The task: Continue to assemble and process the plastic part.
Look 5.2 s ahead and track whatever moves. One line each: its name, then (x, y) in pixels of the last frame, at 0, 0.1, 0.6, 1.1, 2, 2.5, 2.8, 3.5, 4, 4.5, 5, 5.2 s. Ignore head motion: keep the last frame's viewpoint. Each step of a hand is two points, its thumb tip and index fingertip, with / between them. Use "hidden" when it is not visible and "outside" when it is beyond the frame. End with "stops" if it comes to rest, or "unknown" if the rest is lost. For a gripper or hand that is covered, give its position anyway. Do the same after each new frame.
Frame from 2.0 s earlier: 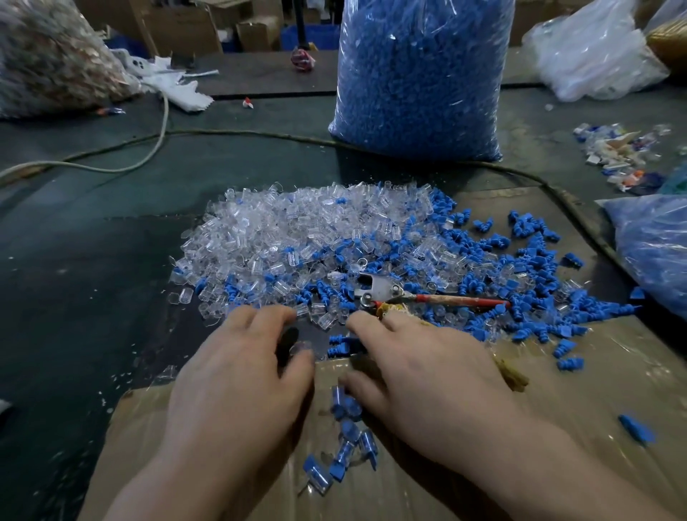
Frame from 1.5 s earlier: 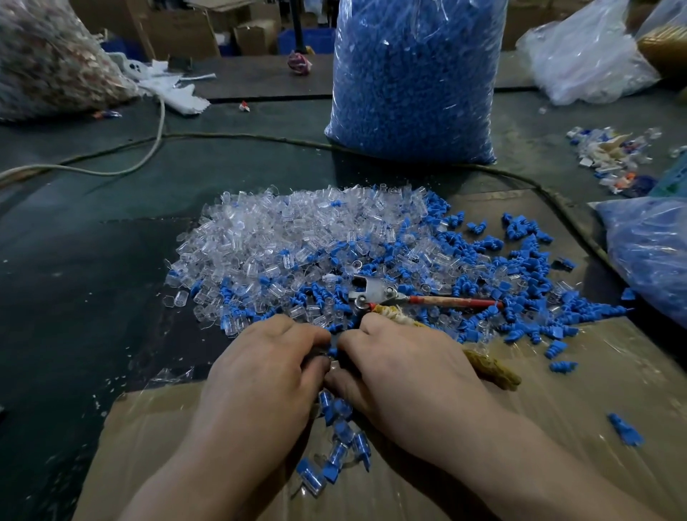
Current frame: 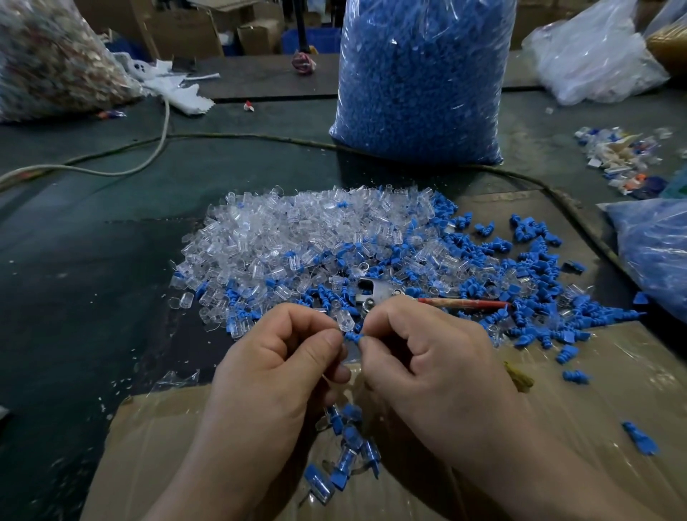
metal pliers with red and yellow handles: (416, 299) (416, 299) (416, 299) (416, 299) (407, 310) (396, 325) (394, 335) (404, 319) (449, 340) stops
small blue and clear plastic part: (351, 336) (351, 335) (355, 328) (347, 349) (332, 334) (333, 326) (332, 327) (324, 335) (350, 347) (348, 343) hidden hidden
left hand: (339, 345)/(343, 336) (337, 344)/(342, 337) (352, 347)/(352, 328) (348, 366)/(344, 362) (334, 352)/(334, 337) (329, 342)/(325, 322) (331, 342)/(330, 326) (323, 350)/(327, 340) (344, 346)/(349, 333) (340, 317)/(342, 358) (339, 372)/(345, 380) (333, 383)/(351, 386)
right hand: (360, 340)/(368, 352) (360, 338)/(368, 351) (361, 332)/(368, 347) (354, 355)/(340, 338) (406, 340)/(409, 289) (411, 369)/(395, 329) (400, 372)/(392, 320) (393, 347)/(407, 302) (351, 366)/(365, 343) (352, 340)/(357, 352) (484, 241)/(485, 284) (626, 226)/(613, 257)

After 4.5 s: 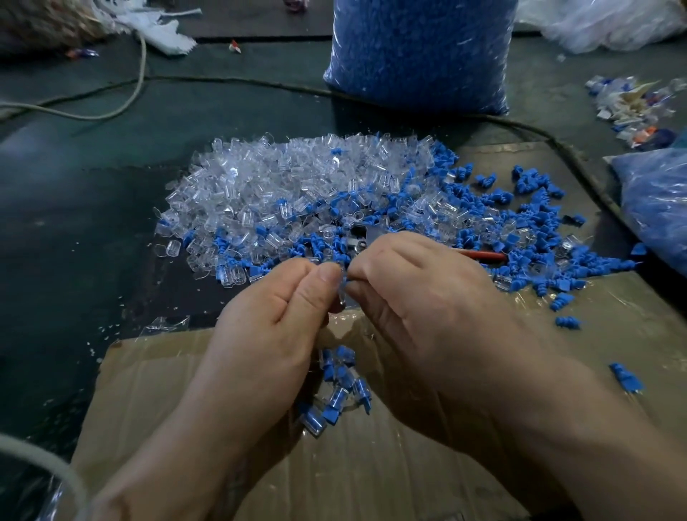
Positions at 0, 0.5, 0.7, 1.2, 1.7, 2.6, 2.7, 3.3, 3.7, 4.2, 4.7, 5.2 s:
metal pliers with red and yellow handles: (389, 234) (389, 234) (389, 234) (389, 234) (389, 234) (389, 234) (389, 234) (389, 234) (389, 234) (389, 234) (389, 234) (410, 256)
small blue and clear plastic part: (343, 284) hidden hidden hidden hidden (385, 281) (389, 289) (381, 271) (369, 254) (359, 268) (360, 275) (326, 269)
left hand: (335, 254)/(336, 300) (333, 314)/(339, 322) (327, 328)/(345, 329) (300, 317)/(293, 298) (341, 312)/(344, 330) (391, 310)/(373, 247) (402, 315)/(379, 249) (351, 263)/(348, 230) (344, 261)/(348, 254) (368, 289)/(357, 261) (361, 295)/(372, 262) (323, 287)/(325, 277)
right hand: (347, 281)/(352, 295) (494, 171)/(491, 218) (655, 146)/(637, 181) (610, 441)/(595, 389) (605, 494)/(564, 484) (380, 275)/(360, 229) (378, 261)/(362, 231) (377, 282)/(358, 245) (387, 234)/(372, 251) (366, 275)/(361, 265) (375, 269)/(345, 257) (419, 288)/(435, 230)

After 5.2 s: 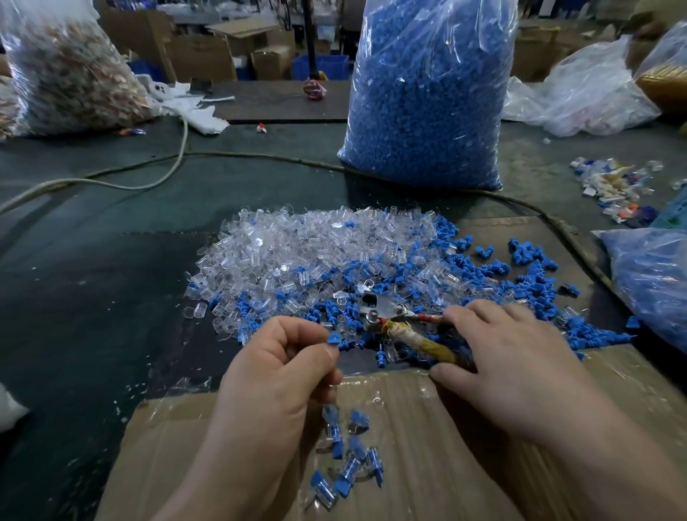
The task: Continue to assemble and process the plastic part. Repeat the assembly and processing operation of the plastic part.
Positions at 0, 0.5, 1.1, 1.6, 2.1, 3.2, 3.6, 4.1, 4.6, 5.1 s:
metal pliers with red and yellow handles: (410, 327) (407, 326) (398, 332) (389, 344) (391, 342) (389, 345) (383, 348) (403, 329) (433, 317) (433, 317)
small blue and clear plastic part: (334, 339) (340, 342) (324, 327) (324, 330) (324, 329) (327, 328) (322, 327) (342, 345) (352, 352) (331, 371)
left hand: (331, 355)/(333, 348) (336, 355)/(336, 347) (321, 343)/(321, 330) (321, 345)/(321, 335) (318, 344)/(317, 333) (329, 341)/(324, 332) (328, 345)/(320, 337) (337, 351)/(338, 343) (342, 350)/(350, 353) (330, 359)/(337, 356)
right hand: (418, 357)/(432, 302) (407, 357)/(412, 309) (417, 376)/(400, 335) (404, 392)/(375, 323) (403, 385)/(388, 338) (398, 390)/(378, 333) (391, 392)/(374, 346) (385, 351)/(397, 316) (358, 347)/(365, 362) (373, 353)/(379, 363)

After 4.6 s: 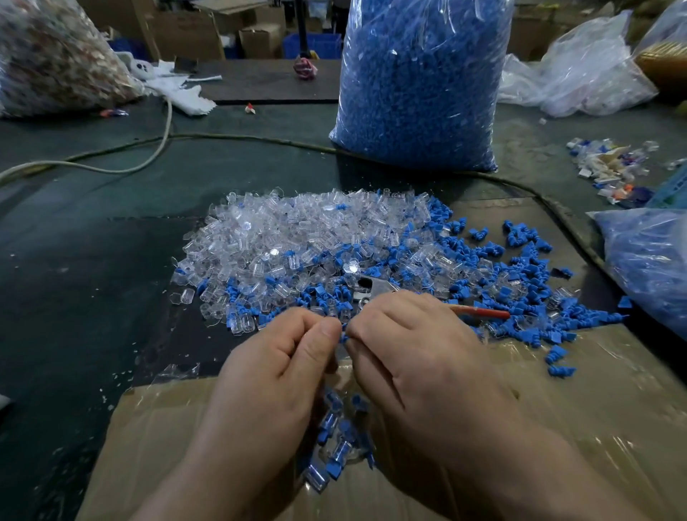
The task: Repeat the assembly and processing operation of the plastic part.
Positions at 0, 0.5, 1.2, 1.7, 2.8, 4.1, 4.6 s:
small blue and clear plastic part: (343, 335) (323, 355) hidden hidden hidden hidden hidden
small blue and clear plastic part: hidden hidden hidden hidden hidden (329, 332) (346, 335)
left hand: (332, 333)/(342, 337) (321, 343)/(328, 340) (321, 339)/(318, 320) (315, 333)/(313, 316) (349, 336)/(343, 312) (319, 332)/(319, 330) (346, 343)/(349, 324)
right hand: (349, 331)/(358, 345) (365, 337)/(372, 347) (343, 337)/(355, 336) (355, 342)/(359, 340) (331, 327)/(325, 312) (360, 332)/(351, 329) (344, 341)/(332, 312)

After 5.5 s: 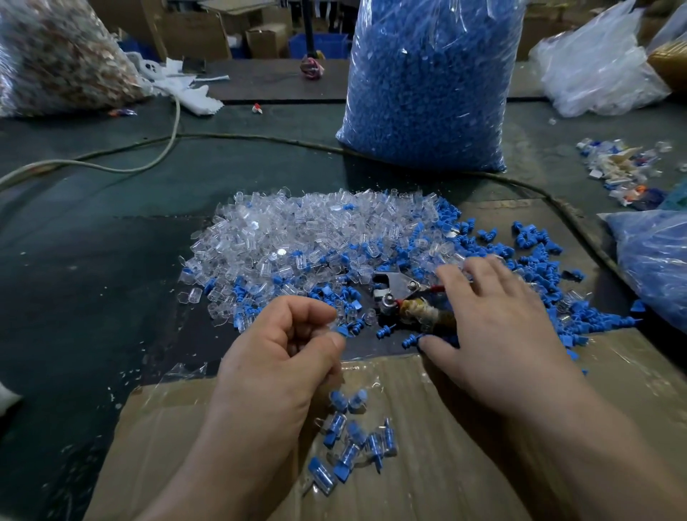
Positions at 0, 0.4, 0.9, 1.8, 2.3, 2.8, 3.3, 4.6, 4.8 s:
metal pliers with red and yellow handles: (423, 303) (427, 308) (424, 275) (391, 332) (400, 322) (415, 303) stops
small blue and clear plastic part: (340, 331) (335, 328) (321, 315) (325, 320) (317, 317) (354, 339) (339, 334) (299, 431) (299, 431)
left hand: (340, 344)/(340, 323) (332, 339)/(331, 321) (317, 329)/(318, 314) (321, 334)/(322, 315) (314, 330)/(318, 319) (348, 335)/(355, 322) (324, 308)/(324, 348) (312, 326)/(330, 354) (288, 315)/(301, 308)
right hand: (411, 325)/(434, 253) (414, 332)/(428, 274) (418, 311)/(418, 267) (389, 370)/(369, 303) (390, 351)/(391, 299) (348, 343)/(359, 342) (346, 327)/(355, 344) (368, 367)/(370, 363) (365, 343)/(356, 338)

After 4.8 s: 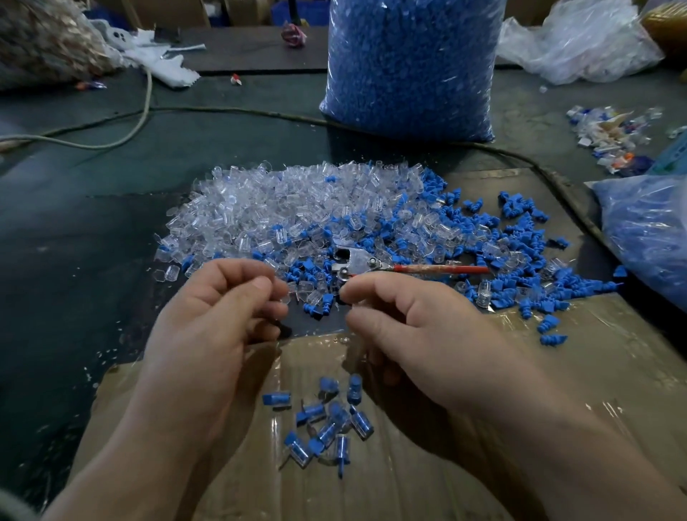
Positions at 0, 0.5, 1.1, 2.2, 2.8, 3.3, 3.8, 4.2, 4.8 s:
metal pliers with red and yellow handles: (395, 270) (395, 270) (395, 270) (395, 270) (395, 270) (395, 270) (395, 270) (376, 273) (369, 264)
small blue and clear plastic part: hidden (327, 297) (320, 300) (323, 304) (332, 308) (323, 298) (317, 300) (313, 296) (302, 282)
left hand: (266, 286)/(278, 278) (337, 328)/(332, 327) (306, 292)/(316, 294) (311, 304)/(319, 285) (327, 313)/(331, 289) (315, 306)/(319, 298) (322, 316)/(316, 297) (316, 313)/(315, 292) (305, 297)/(297, 277)
right hand: (344, 311)/(336, 306) (335, 293)/(330, 307) (330, 318)/(313, 296) (320, 313)/(304, 288) (337, 300)/(326, 292) (336, 299)/(324, 289) (383, 292)/(398, 218) (381, 302)/(395, 240) (387, 307)/(382, 269)

